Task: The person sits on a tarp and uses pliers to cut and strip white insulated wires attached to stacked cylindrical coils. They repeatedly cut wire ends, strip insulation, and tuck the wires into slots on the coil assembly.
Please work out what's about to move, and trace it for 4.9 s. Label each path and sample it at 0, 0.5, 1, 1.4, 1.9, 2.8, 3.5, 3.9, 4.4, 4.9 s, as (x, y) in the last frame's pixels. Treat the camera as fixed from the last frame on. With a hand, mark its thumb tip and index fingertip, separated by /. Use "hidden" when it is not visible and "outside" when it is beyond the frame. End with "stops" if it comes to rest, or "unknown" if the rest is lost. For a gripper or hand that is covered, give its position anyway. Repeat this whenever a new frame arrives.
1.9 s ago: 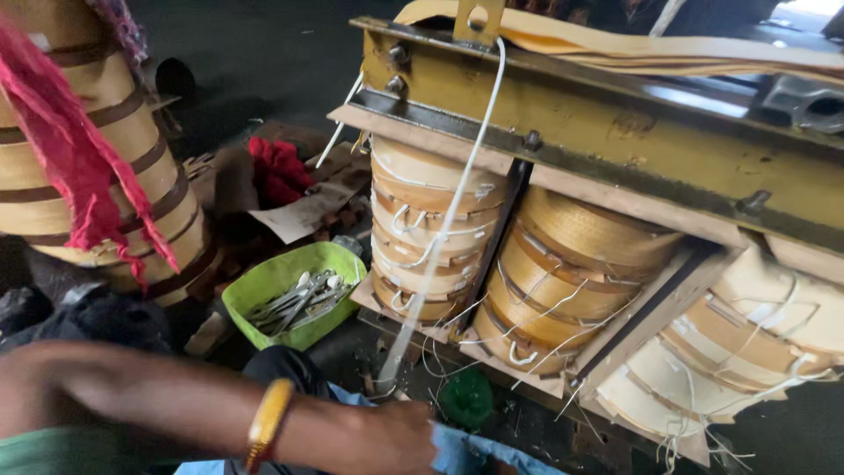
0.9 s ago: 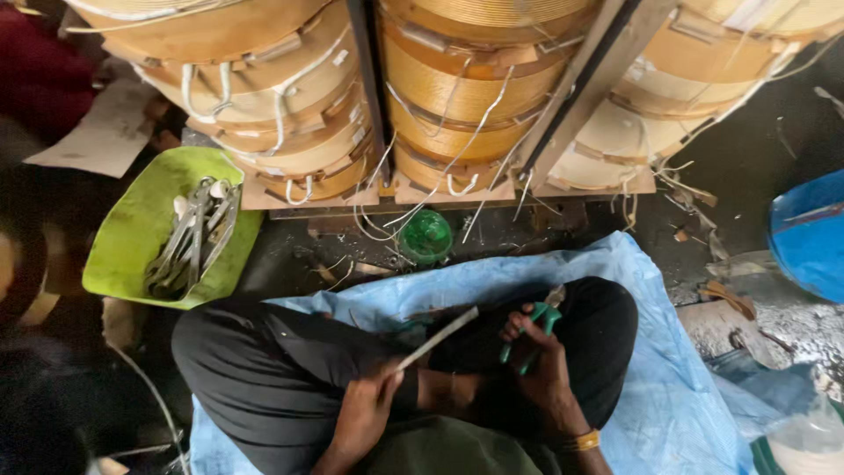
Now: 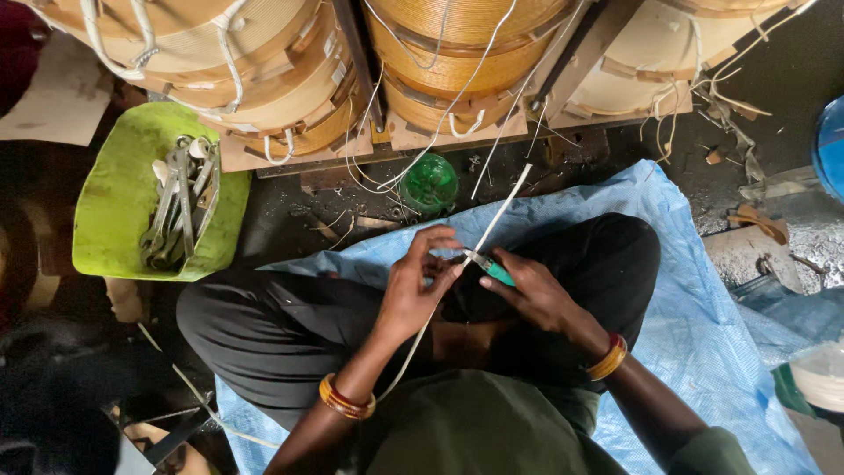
green-handled cutting pliers: (494, 270) (499, 277) (508, 271) (509, 280) (501, 275) (493, 270) (427, 309) (435, 325) (461, 272) (461, 272)
long white insulating sleeve: (415, 346) (437, 341) (443, 346) (447, 355) (431, 360) (422, 356) (362, 356) (365, 371) (387, 367) (387, 367)
short white sleeve piece: hidden hidden hidden hidden hidden hidden hidden hidden (471, 196) (491, 238)
short white sleeve piece: hidden hidden hidden hidden hidden hidden hidden hidden (396, 297) (446, 240)
left hand: (457, 270)/(460, 251) (468, 277)/(484, 260) (470, 273)/(487, 254) (474, 280)/(491, 261) (453, 275)/(472, 249) (433, 258)/(451, 230) (383, 224)/(394, 188) (375, 219)/(382, 184) (426, 264)/(448, 254) (496, 159)/(507, 162)
right hand: (482, 284)/(489, 254) (493, 296)/(477, 262) (504, 292)/(485, 261) (495, 294)/(489, 282) (496, 294)/(482, 279) (474, 284)/(458, 262) (414, 319)/(391, 298) (403, 339)/(395, 317) (465, 203)/(452, 203) (489, 220)/(488, 192)

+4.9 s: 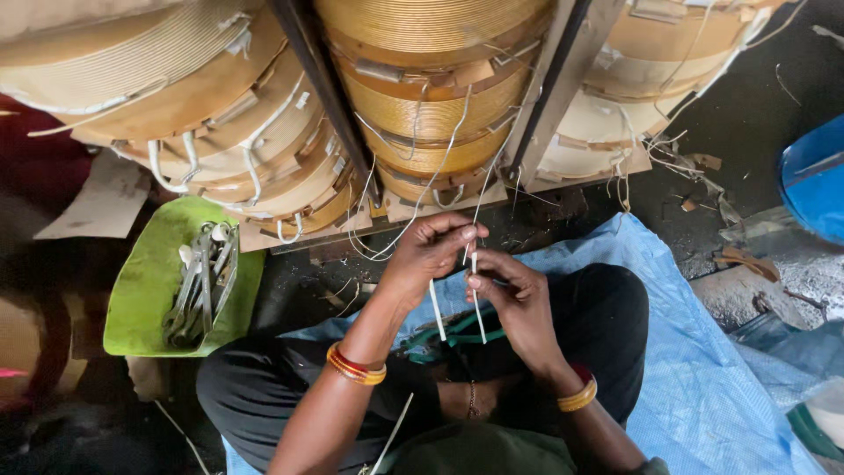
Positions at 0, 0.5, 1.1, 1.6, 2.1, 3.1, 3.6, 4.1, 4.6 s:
short white sleeve piece: (476, 298) (479, 303) (499, 273) (454, 281) (457, 290) (486, 217) (523, 137) (529, 117) (537, 83)
short white sleeve piece: (435, 303) (450, 307) (437, 316) (434, 344) (412, 331) (443, 299) (483, 256) (489, 256) (469, 284)
thin coil lead wire: (491, 172) (504, 154) (495, 154) (490, 173) (486, 178) (517, 138) (510, 167) (509, 159) (502, 171)
left hand: (471, 231)/(481, 232) (480, 234)/(488, 235) (455, 226)/(475, 236) (460, 277)/(466, 275) (448, 264)/(449, 244) (471, 207)/(485, 208) (510, 175)/(516, 177) (506, 158)/(515, 167) (442, 191)/(474, 194)
right hand: (473, 283)/(470, 258) (475, 289)/(470, 265) (492, 284)/(491, 273) (471, 316)/(462, 306) (462, 273)/(459, 261) (507, 163)/(521, 159) (510, 176)/(514, 160) (525, 134)/(514, 133) (527, 151)/(513, 148)

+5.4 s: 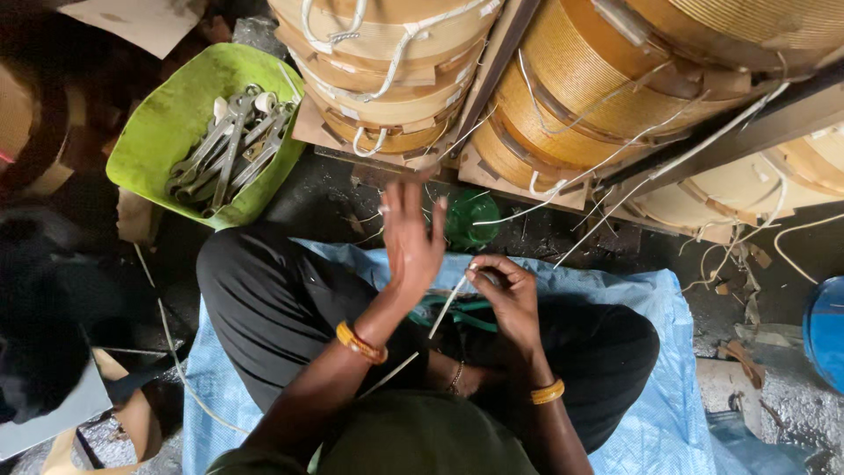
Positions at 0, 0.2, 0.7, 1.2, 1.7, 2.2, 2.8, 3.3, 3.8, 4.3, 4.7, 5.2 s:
short white sleeve piece: (450, 302) (478, 275) (476, 325) (463, 326) (464, 326) (464, 320) (460, 286) (466, 243) (475, 219) (483, 157) (487, 149) (510, 146)
thin coil lead wire: (455, 145) (456, 162) (464, 210) (470, 216) (472, 214) (474, 212) (471, 194) (467, 167) (477, 166) (479, 213) (478, 214) (529, 204)
left hand: (444, 202)/(432, 178) (442, 180)/(452, 173) (456, 239)/(468, 250) (471, 247)/(486, 252) (471, 245)/(487, 249) (475, 246)/(488, 246) (471, 242)/(474, 240) (477, 177)/(498, 183) (485, 190)/(486, 189) (483, 166)/(499, 171) (496, 150)/(494, 152) (509, 211)/(532, 201)
right hand: (470, 276)/(471, 263) (489, 279)/(490, 271) (487, 292)/(487, 282) (463, 307)/(464, 290) (461, 308)/(462, 291) (470, 282)/(481, 266) (470, 254)/(476, 252) (463, 239)/(457, 237) (466, 235)/(462, 227) (479, 198)/(474, 193) (482, 227)/(472, 220) (535, 222)/(523, 217)

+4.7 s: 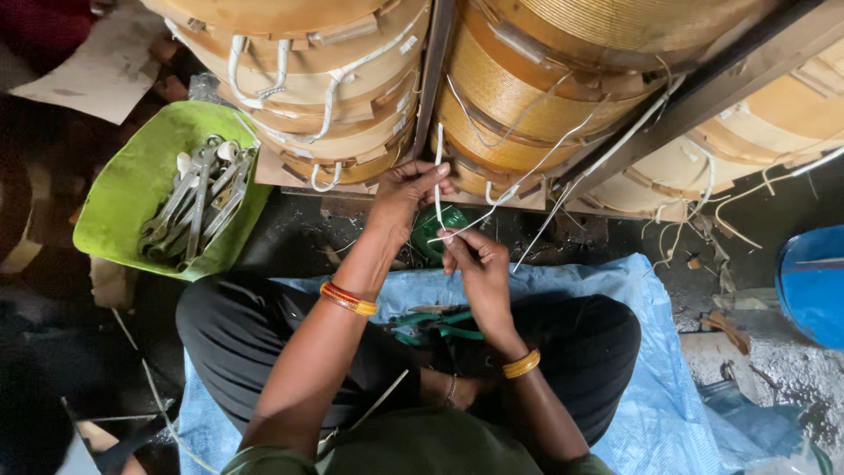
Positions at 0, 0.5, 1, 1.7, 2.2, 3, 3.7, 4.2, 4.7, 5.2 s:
short white sleeve piece: (636, 127) (636, 127) (642, 137) (614, 123) (617, 123) (617, 123) (622, 118) (607, 128) stops
short white sleeve piece: (439, 165) (456, 159) (457, 158) (458, 141) (464, 142) (459, 142) (458, 139) hidden hidden hidden
thin coil lead wire: (557, 207) (557, 207) (588, 223) (551, 171) (555, 171) (562, 181) (562, 183) (556, 186) (555, 181) (554, 177)
thin coil lead wire: (442, 227) (486, 211) (497, 237) (522, 178) (531, 172) (519, 194) (509, 211) (516, 209) (509, 197) (507, 204)
left hand: (447, 164)/(447, 167) (467, 220)/(485, 207) (476, 210)/(487, 199) (523, 173)/(531, 157) (526, 181)/(555, 146) (549, 172)/(548, 163) (559, 167)/(540, 163) (558, 167)/(550, 163) (531, 168)/(544, 163) (519, 174)/(548, 164)
right hand: (445, 239)/(436, 234) (492, 227)/(482, 224) (598, 200)/(586, 201) (538, 171)/(540, 167) (545, 170)/(536, 168) (542, 178)/(536, 176) (539, 180)/(532, 177) (536, 184)/(524, 183) (538, 177)/(525, 182) (549, 176)/(525, 184)

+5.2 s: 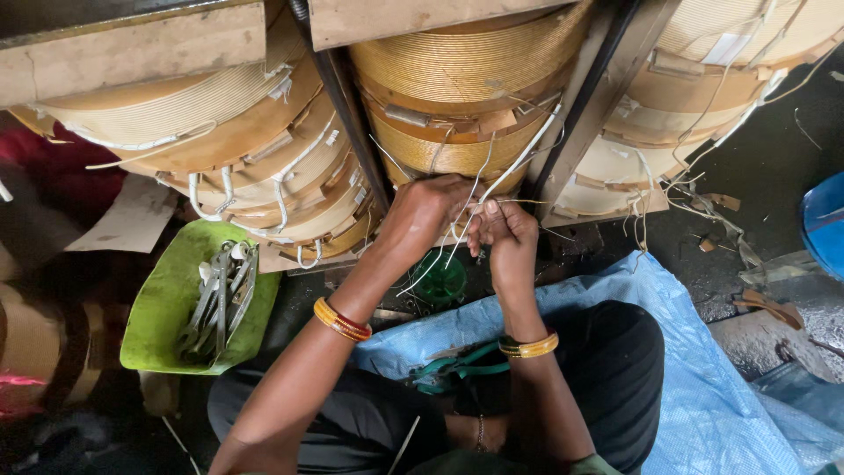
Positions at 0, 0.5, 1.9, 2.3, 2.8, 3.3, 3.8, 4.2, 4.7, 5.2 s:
left hand: (458, 206)/(480, 191) (464, 210)/(481, 183) (477, 204)/(486, 192) (471, 209)/(483, 193) (476, 210)/(480, 200) (475, 216)/(484, 193) (480, 208)/(482, 196) (474, 210)/(471, 204) (472, 208)/(478, 196) (471, 207)/(468, 206)
right hand: (492, 200)/(474, 212) (491, 203)/(479, 216) (491, 210)/(495, 210) (489, 208)/(484, 207) (486, 205)/(489, 206) (495, 217)/(510, 208) (506, 206)/(487, 217) (489, 206)/(495, 207) (508, 217)/(522, 219) (497, 207)/(497, 208)

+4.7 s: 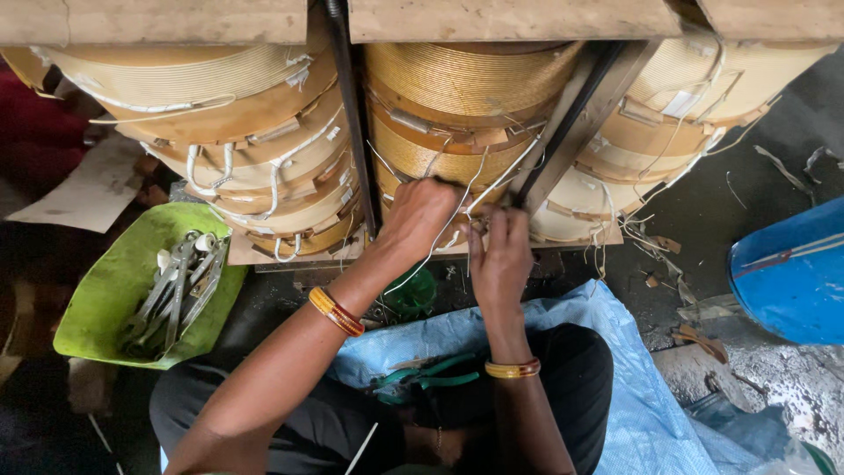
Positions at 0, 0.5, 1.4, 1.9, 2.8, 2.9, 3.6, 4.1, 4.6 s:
green-handled cutting pliers: (433, 376) (433, 376) (433, 376) (433, 376) (434, 267) (441, 256) (449, 253) (455, 256) (446, 325)
right hand: (483, 224)/(495, 227) (474, 215)/(473, 216) (461, 227)/(481, 222) (447, 290)/(434, 280) (414, 271)/(411, 259) (421, 259)/(417, 246) (431, 261)/(424, 258) (439, 253)/(437, 260) (441, 337)/(452, 323)

